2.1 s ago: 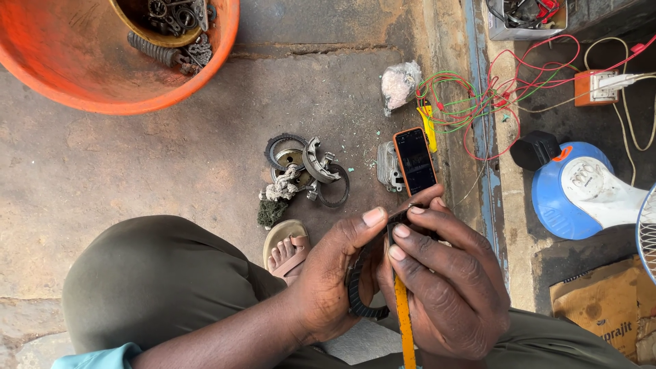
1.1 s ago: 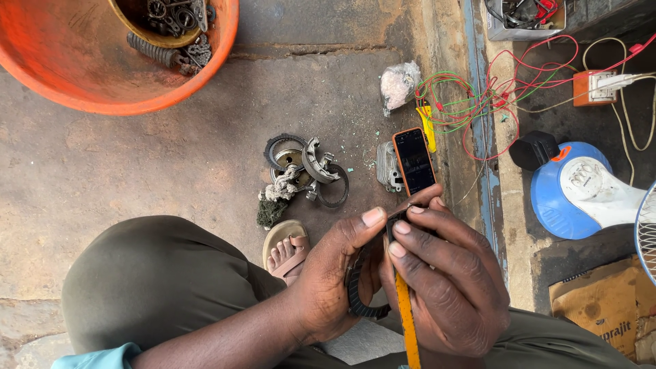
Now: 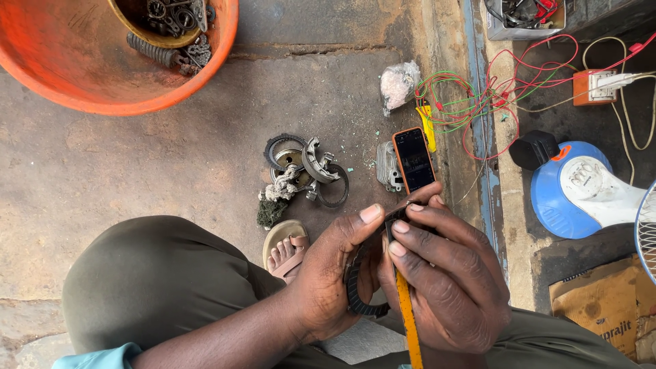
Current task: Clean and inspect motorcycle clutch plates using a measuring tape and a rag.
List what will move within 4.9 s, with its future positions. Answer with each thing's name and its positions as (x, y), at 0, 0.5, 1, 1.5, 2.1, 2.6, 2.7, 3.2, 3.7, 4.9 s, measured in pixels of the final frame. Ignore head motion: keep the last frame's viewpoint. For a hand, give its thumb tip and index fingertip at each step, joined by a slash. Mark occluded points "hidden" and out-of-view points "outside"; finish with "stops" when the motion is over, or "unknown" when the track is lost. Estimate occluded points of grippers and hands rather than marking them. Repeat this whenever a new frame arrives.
black clutch plate ring: (385, 259) (386, 260) (387, 261) (390, 263) (385, 262) (398, 263) (401, 268) (395, 262) (395, 267) (393, 269)
yellow hacksaw blade: (409, 322) (409, 323) (409, 325) (485, 302) (540, 252) (549, 187) (568, 199) (534, 144) (537, 162) (536, 194)
left hand: (368, 206)/(431, 201) (369, 207)/(431, 200) (368, 207)/(434, 199) (374, 216)/(440, 201) (371, 198)/(429, 207) (383, 194)/(444, 201) (384, 200)/(449, 210) (377, 194)/(429, 217) (379, 197)/(428, 224) (381, 198)/(427, 229)
right hand: (371, 252)/(396, 245) (372, 249)/(395, 247) (377, 246)/(398, 250) (433, 242)/(459, 240) (436, 224)/(446, 211) (510, 214)/(506, 188) (512, 222)/(501, 211) (437, 197)/(438, 183) (436, 206)/(442, 188) (436, 211)/(439, 201)

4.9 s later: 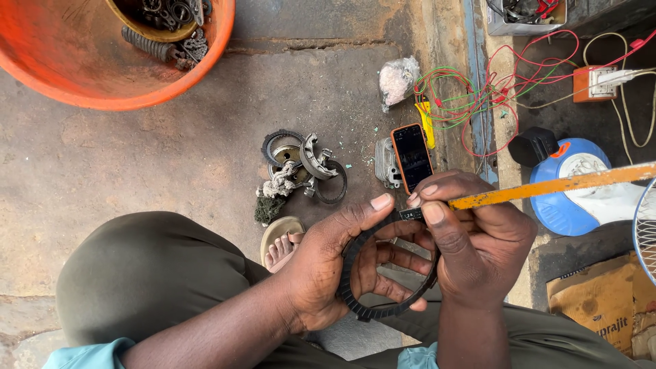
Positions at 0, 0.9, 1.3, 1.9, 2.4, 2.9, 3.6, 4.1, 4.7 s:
right hand: (433, 206)/(436, 196) (435, 206)/(423, 209) (437, 202)/(426, 205) (436, 202)/(426, 208) (437, 206)/(425, 213) (433, 210)/(422, 217) (440, 204)/(428, 211) stops

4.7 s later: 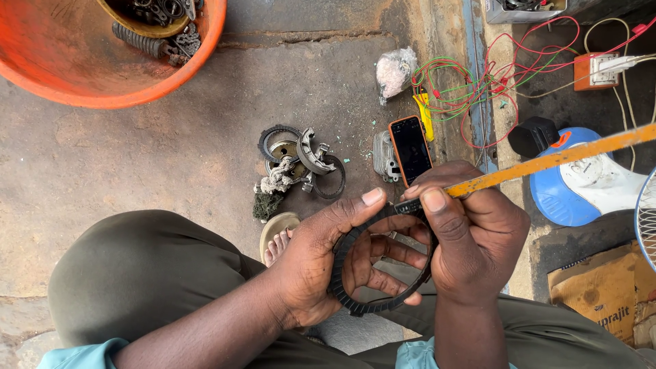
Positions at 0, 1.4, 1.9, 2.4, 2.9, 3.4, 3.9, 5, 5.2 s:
black clutch plate ring: (384, 257) (382, 256) (383, 254) (387, 247) (385, 240) stops
yellow hacksaw blade: (529, 167) (526, 143) (516, 142) (533, 149) (539, 152) (556, 162) (539, 146) stops
left hand: (367, 189)/(420, 219) (355, 171)/(416, 219) (347, 165)/(402, 219) (351, 168)/(422, 219) (359, 180)/(422, 206) (354, 182)/(427, 204) (354, 186)/(424, 202) (353, 190)/(419, 211) (353, 188)/(420, 214)
right hand: (432, 196)/(421, 202) (421, 188)/(412, 187) (419, 183)/(404, 186) (441, 180)/(429, 179) (436, 180)/(423, 179) (442, 184)/(433, 177) (436, 178)/(426, 178) (446, 178)/(431, 178) (439, 180)/(427, 181)

